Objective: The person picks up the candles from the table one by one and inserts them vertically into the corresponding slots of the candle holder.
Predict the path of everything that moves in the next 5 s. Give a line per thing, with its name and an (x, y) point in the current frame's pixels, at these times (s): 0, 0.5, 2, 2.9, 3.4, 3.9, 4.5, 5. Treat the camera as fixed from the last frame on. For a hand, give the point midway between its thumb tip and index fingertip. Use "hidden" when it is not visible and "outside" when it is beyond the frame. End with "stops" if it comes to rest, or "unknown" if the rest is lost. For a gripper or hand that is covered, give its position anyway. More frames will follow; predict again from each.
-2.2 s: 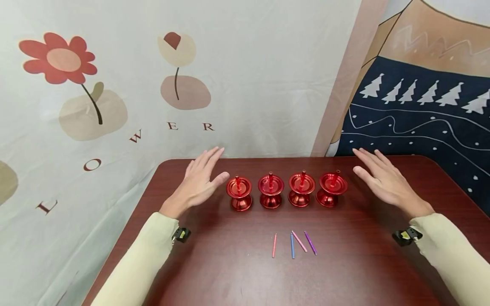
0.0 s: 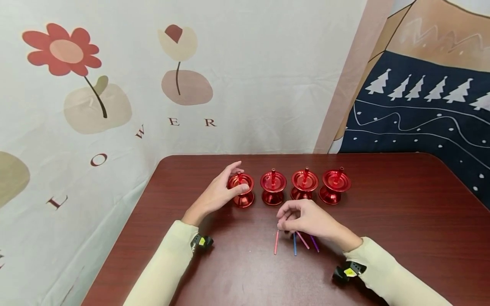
coral red candle: (276, 242) (276, 244) (277, 239) (280, 225) (281, 221) (276, 206) (263, 188) (249, 176)
right hand: (273, 225) (273, 238) (275, 240) (274, 229) (274, 222) (268, 207) (255, 190) (243, 175)

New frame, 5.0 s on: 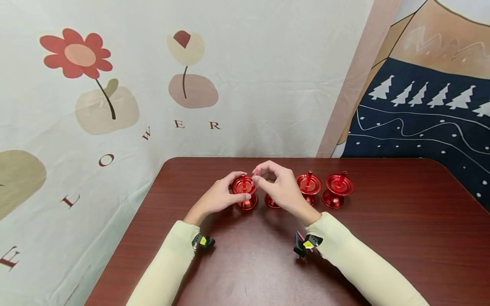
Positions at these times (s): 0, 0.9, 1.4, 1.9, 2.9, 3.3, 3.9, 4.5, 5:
coral red candle: (253, 178) (245, 168) (244, 169) stops
left hand: (241, 184) (241, 184) (240, 184) (240, 183) (241, 184) (240, 184) (240, 181) (230, 159) (256, 173)
right hand: (247, 177) (238, 166) (237, 168) (235, 169) (235, 171) (242, 172) (272, 185) (292, 201) (294, 210)

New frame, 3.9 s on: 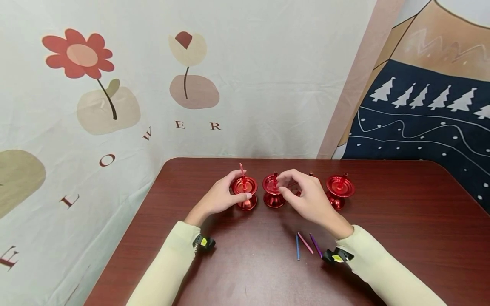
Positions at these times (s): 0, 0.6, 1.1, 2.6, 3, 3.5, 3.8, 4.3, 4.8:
purple candle: (316, 245) (316, 245) (316, 245) (318, 246) (317, 243) (315, 236) (314, 237) (310, 226) (309, 221)
left hand: (241, 182) (231, 159) (256, 174) (272, 181) (271, 182) (273, 184) (276, 186) stops
right hand: (273, 186) (293, 202) (295, 211) (307, 238) (310, 240) (311, 239) (314, 238) (306, 230) (302, 224)

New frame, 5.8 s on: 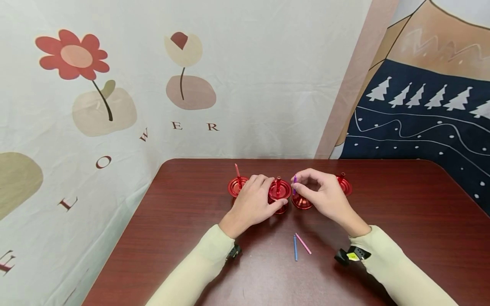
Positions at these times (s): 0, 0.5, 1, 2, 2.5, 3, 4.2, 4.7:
purple candle: (295, 186) (284, 170) (281, 170) (279, 171) (279, 171) (279, 171) (275, 167) (274, 165)
left hand: (273, 191) (273, 191) (272, 192) (272, 192) (272, 191) (272, 189) (267, 183) (291, 192)
right hand: (288, 185) (277, 170) (274, 170) (273, 172) (273, 172) (287, 181) (295, 241) (299, 245)

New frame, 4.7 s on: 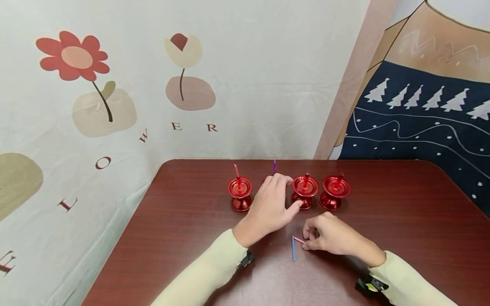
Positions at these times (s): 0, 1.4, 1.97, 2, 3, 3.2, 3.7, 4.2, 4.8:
light pink candle: (302, 241) (312, 228) (318, 198) (317, 196) (309, 171) (309, 171) (309, 167) stops
left hand: (290, 193) (299, 184) stops
right hand: (298, 245) (311, 234) (311, 201) (310, 198) (305, 168) stops

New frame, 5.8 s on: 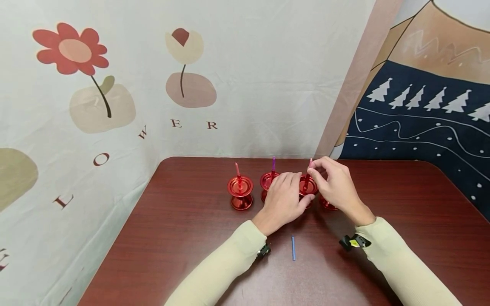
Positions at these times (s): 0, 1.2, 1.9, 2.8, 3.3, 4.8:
right hand: (304, 170) (303, 170) (302, 167) (303, 167) (303, 169) (346, 167)

